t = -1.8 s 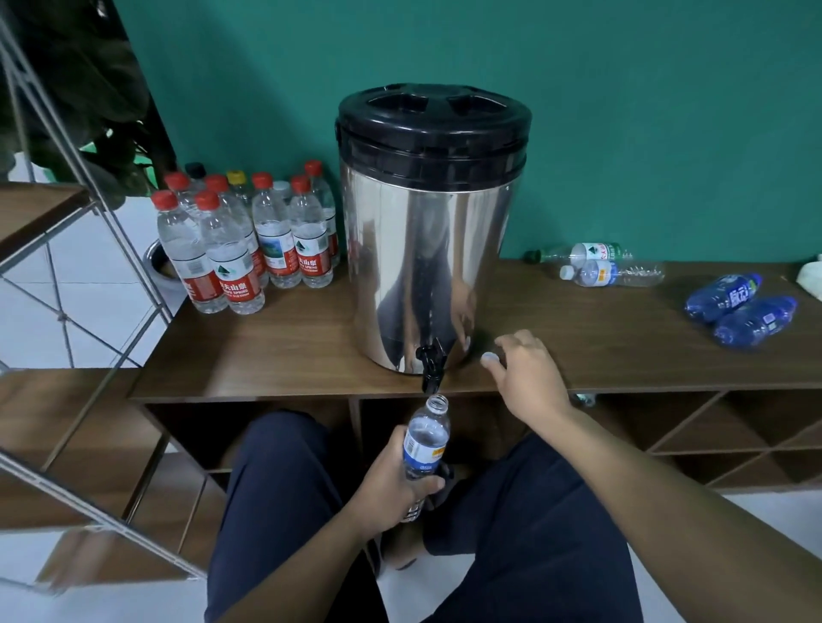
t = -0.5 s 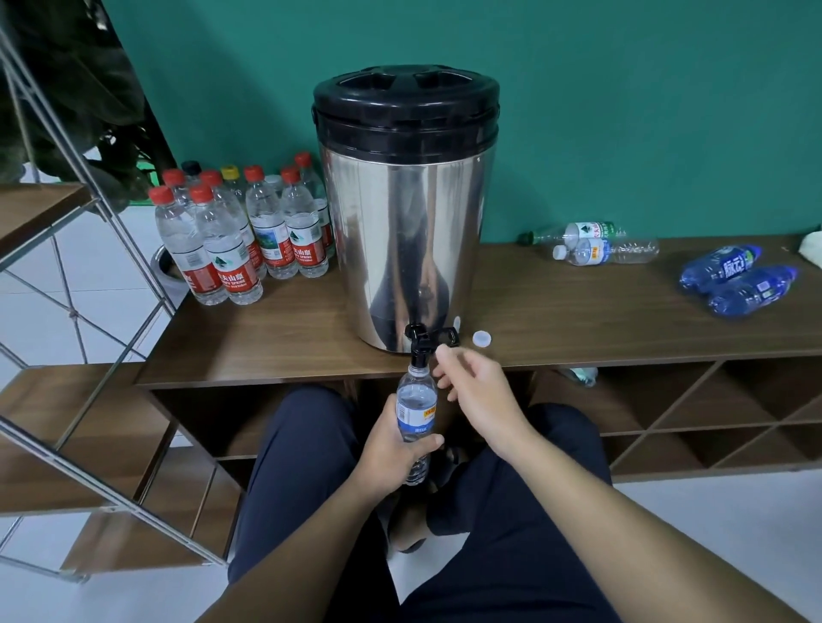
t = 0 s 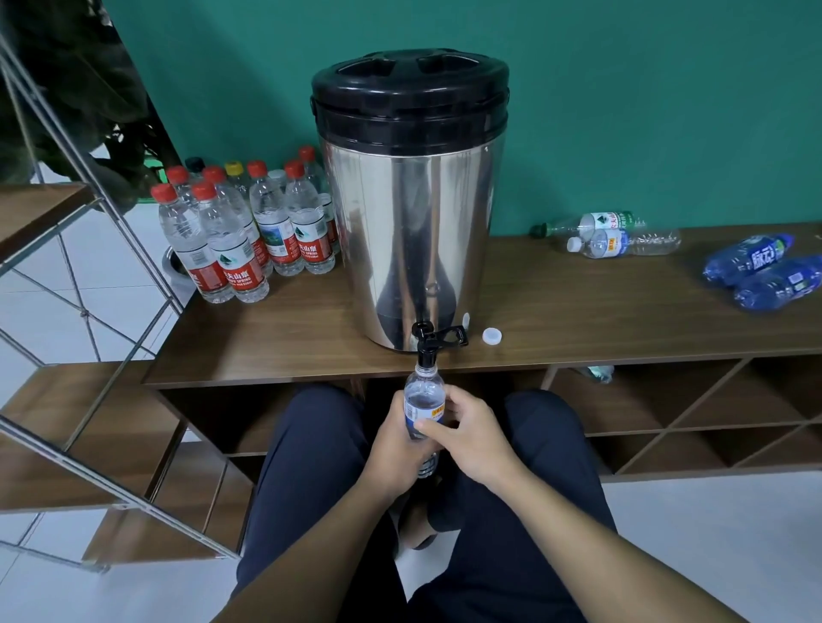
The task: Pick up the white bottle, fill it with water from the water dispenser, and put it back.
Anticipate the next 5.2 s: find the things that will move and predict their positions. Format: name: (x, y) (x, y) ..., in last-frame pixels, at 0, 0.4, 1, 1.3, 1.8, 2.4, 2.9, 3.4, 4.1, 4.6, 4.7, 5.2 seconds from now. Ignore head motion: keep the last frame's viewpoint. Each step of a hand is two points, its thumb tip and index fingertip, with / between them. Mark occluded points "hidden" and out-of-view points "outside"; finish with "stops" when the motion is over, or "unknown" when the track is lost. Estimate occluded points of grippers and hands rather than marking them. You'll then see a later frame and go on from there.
left hand: (440, 442)/(429, 397) (432, 437)/(423, 406) (421, 439)/(425, 406) (422, 440)/(426, 407) stops

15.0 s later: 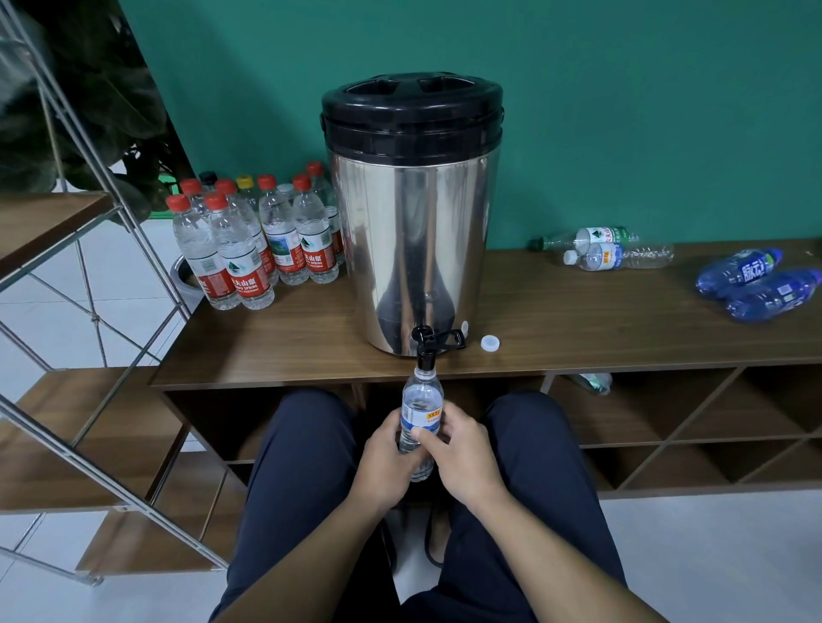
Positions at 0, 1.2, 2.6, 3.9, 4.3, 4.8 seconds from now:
right hand: (415, 432)/(417, 412) (414, 434)/(417, 412) (416, 431)/(419, 407) (428, 428)/(429, 404) (447, 382)/(451, 371) (446, 333)/(439, 354)

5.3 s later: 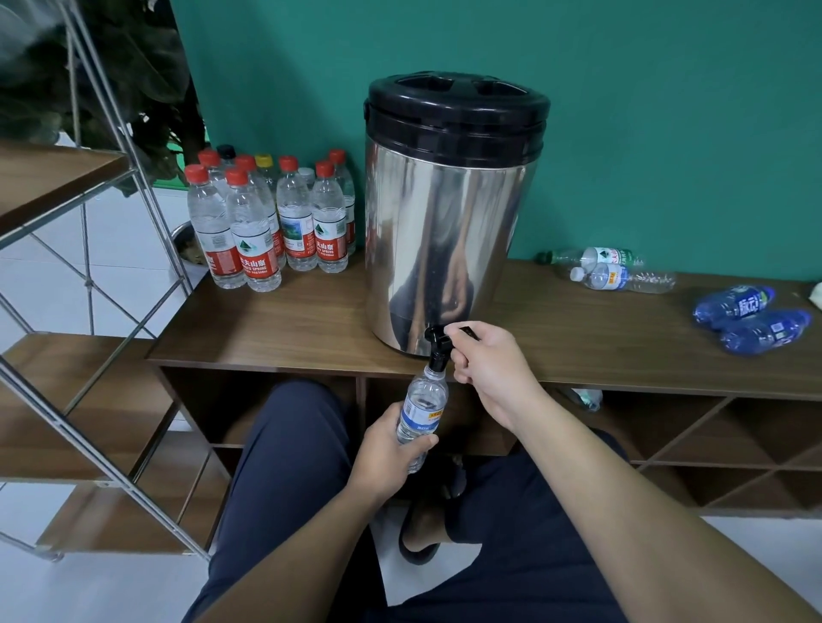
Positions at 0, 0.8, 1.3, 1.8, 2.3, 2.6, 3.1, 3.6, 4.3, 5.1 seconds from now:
clear bottle with blue and white label: (420, 415) (419, 415) (419, 415) (419, 416) (419, 417) (420, 416) (421, 417) (419, 417) (417, 421) (428, 435)
white bottle cap: (497, 350) (497, 350) (497, 350) (497, 350) (497, 350) (497, 350) (497, 350) (497, 350) (497, 349) (451, 387)
black dispenser tap lever: (465, 334) (466, 336) (467, 336) (467, 337) (468, 336) (467, 333) (450, 325) (444, 333) stops
left hand: (435, 437)/(425, 415) (434, 437)/(423, 414) (434, 437)/(423, 414) (435, 438)/(423, 413) (435, 438)/(423, 413) (434, 438)/(423, 415) (435, 439)/(425, 416) (434, 440)/(423, 417) (431, 444)/(420, 424) (441, 466)/(432, 431)
right hand: (452, 332)/(441, 337) (456, 334)/(445, 342) (456, 333)/(445, 343) (457, 331)/(448, 342) (457, 331)/(451, 344) (456, 331)/(450, 343) (446, 327)/(445, 336) (487, 352)/(498, 331) (490, 356)/(497, 337) (447, 390)/(451, 395)

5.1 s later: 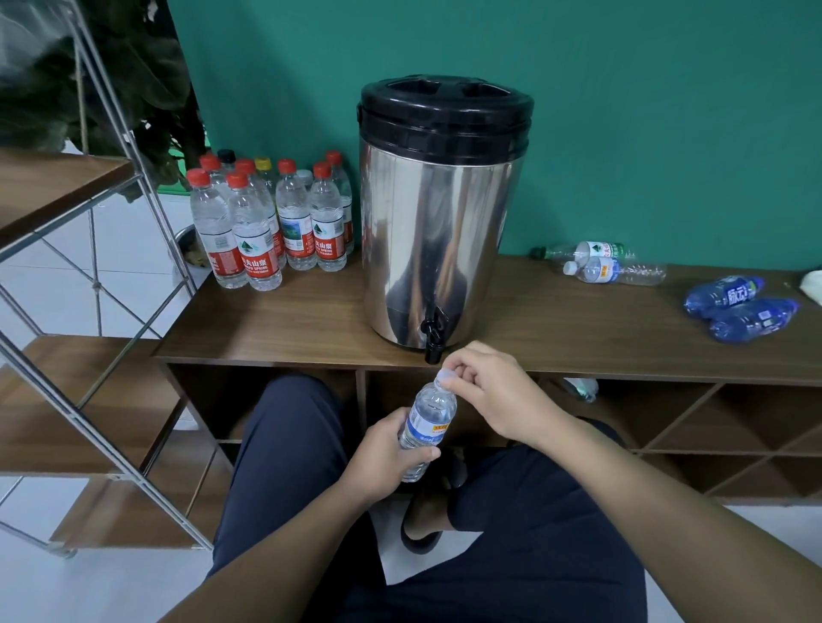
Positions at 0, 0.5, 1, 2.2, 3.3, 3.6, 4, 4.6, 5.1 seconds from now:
clear bottle with blue and white label: (426, 425) (406, 397) (315, 329) (275, 289) stops
white bottle cap: (446, 376) (417, 340) (306, 257) (251, 211) stops
clear bottle with blue and white label: (614, 271) (614, 271) (614, 271) (614, 271) (614, 271) (614, 269) (608, 286) (571, 294) (525, 334)
left hand: (438, 453)/(430, 420) (416, 427)/(411, 391) (331, 347)/(321, 316) (279, 302)/(235, 271) (582, 282)/(573, 270) (569, 274)/(563, 256) (567, 280)/(560, 257) (601, 324)/(587, 284) (545, 367)/(529, 323)
right hand: (442, 379)/(446, 383) (418, 345)/(422, 349) (311, 267)/(293, 252) (270, 275)/(287, 255) (619, 287)/(621, 266) (615, 277)/(618, 246) (600, 294)/(599, 259) (561, 294)/(579, 271) (548, 243)/(603, 303)

